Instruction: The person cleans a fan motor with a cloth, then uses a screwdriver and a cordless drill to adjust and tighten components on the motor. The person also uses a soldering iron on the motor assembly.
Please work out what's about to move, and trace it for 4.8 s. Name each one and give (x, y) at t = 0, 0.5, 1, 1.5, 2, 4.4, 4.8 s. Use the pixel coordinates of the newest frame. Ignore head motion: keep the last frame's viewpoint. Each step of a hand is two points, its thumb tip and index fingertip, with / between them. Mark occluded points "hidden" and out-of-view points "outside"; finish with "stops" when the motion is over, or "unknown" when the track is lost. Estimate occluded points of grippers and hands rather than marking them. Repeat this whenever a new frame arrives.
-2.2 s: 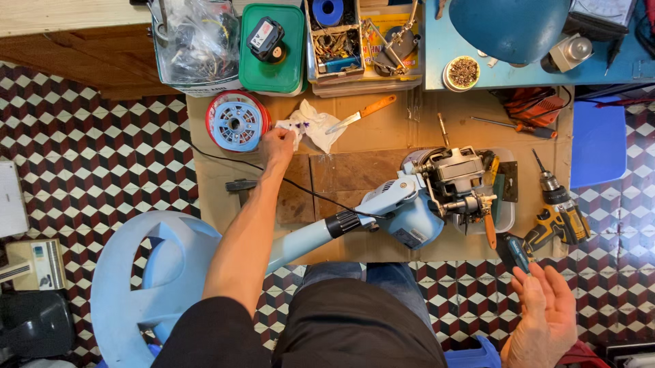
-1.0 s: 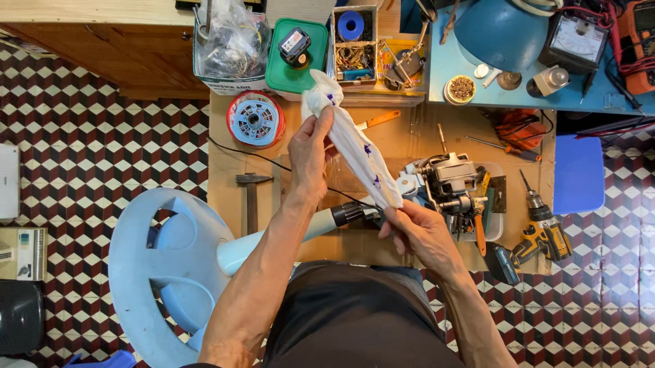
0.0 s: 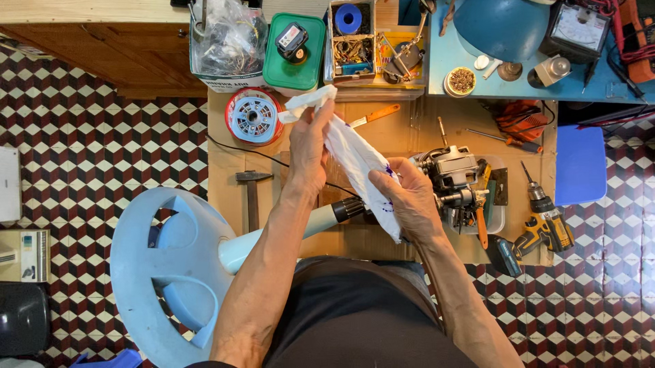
white cloth with purple stains: (360, 167) (372, 166) (386, 186) (391, 188) (407, 203) (495, 251) (497, 252)
left hand: (329, 102)/(332, 102) (305, 103)/(324, 103) (371, 154)/(378, 151) (378, 150)/(385, 151) (413, 164)/(416, 170) unknown
right hand: (375, 175)/(374, 170) (404, 170)/(397, 173) (402, 175)/(402, 170) (412, 174)/(405, 170) (428, 185)/(437, 170) (494, 254)/(491, 249) (492, 254)/(495, 246)

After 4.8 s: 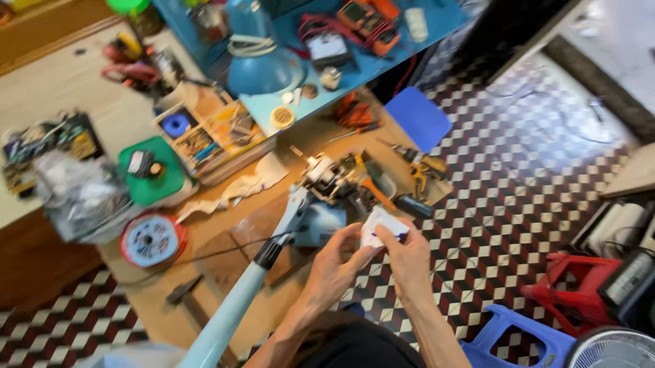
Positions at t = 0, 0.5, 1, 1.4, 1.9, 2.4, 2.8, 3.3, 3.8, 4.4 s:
white cloth with purple stains: (381, 226) (309, 243) (282, 216) (295, 200) (299, 192) (301, 189) (291, 200) (299, 195) (300, 194) (299, 203)
left hand: (362, 253)/(355, 229) (304, 247)/(307, 231) (273, 221)/(275, 210) (290, 198)/(289, 197) (301, 191)/(292, 198) (299, 193)/(294, 198) (292, 195)/(297, 199) (300, 196)/(302, 190) (297, 192)/(297, 197) (302, 194)/(298, 205)
right hand: (380, 230)/(380, 223) (317, 250)/(315, 241) (297, 240)/(298, 217) (343, 222)/(342, 208) (321, 241)/(318, 228) (323, 235)/(322, 222) (326, 236)/(324, 223) (318, 241)/(316, 231) (322, 243)/(319, 232) (333, 241)/(330, 229)

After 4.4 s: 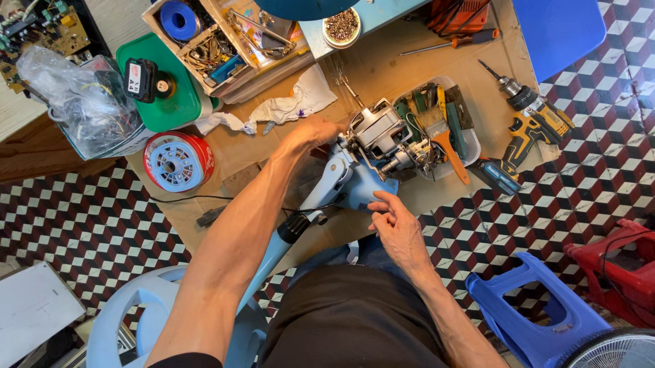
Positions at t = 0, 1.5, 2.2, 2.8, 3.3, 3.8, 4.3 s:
white cloth with purple stains: (341, 137) (332, 137) (329, 116) (323, 168) (352, 189) (367, 198) (364, 185)
left hand: (346, 127)/(339, 139) (334, 148)/(330, 135) (332, 125)/(338, 130) (310, 168)/(326, 167) (336, 181)/(354, 182) (351, 186)/(358, 187) (341, 182)/(347, 181)
right hand: (375, 214)/(374, 194) (333, 191)/(340, 193) (335, 178)/(340, 186) (382, 192)/(372, 180) (375, 186)/(368, 176) (384, 192)/(379, 185) (372, 197)/(369, 186)

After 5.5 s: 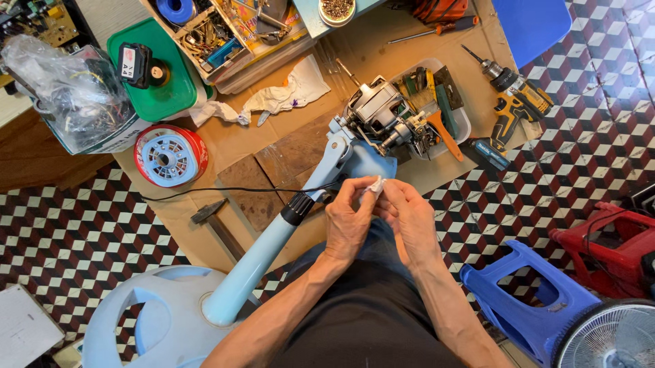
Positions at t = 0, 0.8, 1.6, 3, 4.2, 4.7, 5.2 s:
white cloth with purple stains: (375, 188) (379, 153) (373, 155) (378, 161) (389, 145) (388, 149) (381, 131)
light blue pedestal fan with exposed motor: (276, 233) (264, 240) (264, 233) (266, 237) (262, 241) (263, 244) (325, 141)
left hand: (372, 189)/(370, 178) (334, 189)/(310, 162) (328, 186)/(308, 159) (331, 187)/(316, 162) (330, 185)/(316, 161) (327, 185)/(317, 162) (323, 164)/(318, 143)
right hand: (393, 187)/(383, 183) (375, 153)/(384, 158) (378, 149)/(368, 154) (385, 151)/(374, 152) (388, 152)/(394, 150) (386, 150)/(381, 151) (378, 135)/(378, 137)

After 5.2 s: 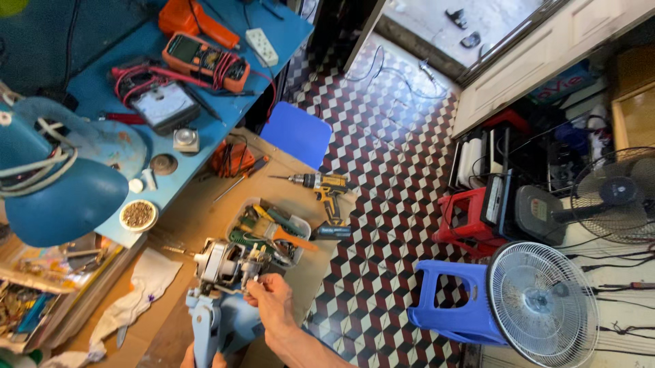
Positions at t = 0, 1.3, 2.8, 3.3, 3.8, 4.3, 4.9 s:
white cloth with purple stains: (252, 280) hidden (288, 234) (255, 227) (228, 243) (213, 270) (227, 263)
light blue pedestal fan with exposed motor: (210, 322) outside outside outside outside outside outside
left hand: (220, 345)/(204, 329) (237, 355)/(215, 342) (242, 353)/(213, 348) (245, 295)/(223, 301) (249, 261)/(221, 290) (243, 260)/(210, 289) (212, 308)/(195, 318)
right hand: (250, 285)/(254, 285) (274, 279)/(275, 284) (292, 237)/(287, 227) (260, 221)/(257, 222) (232, 244)/(225, 243) (214, 265)/(219, 263) (227, 261)/(232, 256)

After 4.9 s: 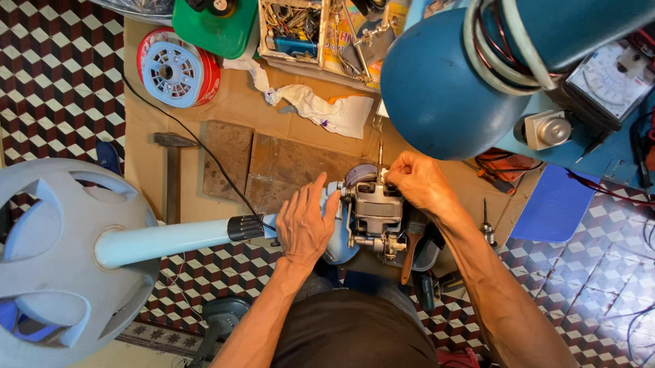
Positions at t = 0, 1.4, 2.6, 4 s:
white cloth with purple stains: (385, 175) (445, 210) (408, 287) (471, 344)
light blue pedestal fan with exposed motor: (207, 233) (216, 226) stops
left hand: (336, 194)/(322, 174) (363, 215)/(361, 191) (379, 267)/(388, 256) (456, 340)/(466, 319)
right hand: (388, 175)/(394, 177) (458, 216)/(449, 204) (424, 312)/(418, 298) outside/(468, 346)

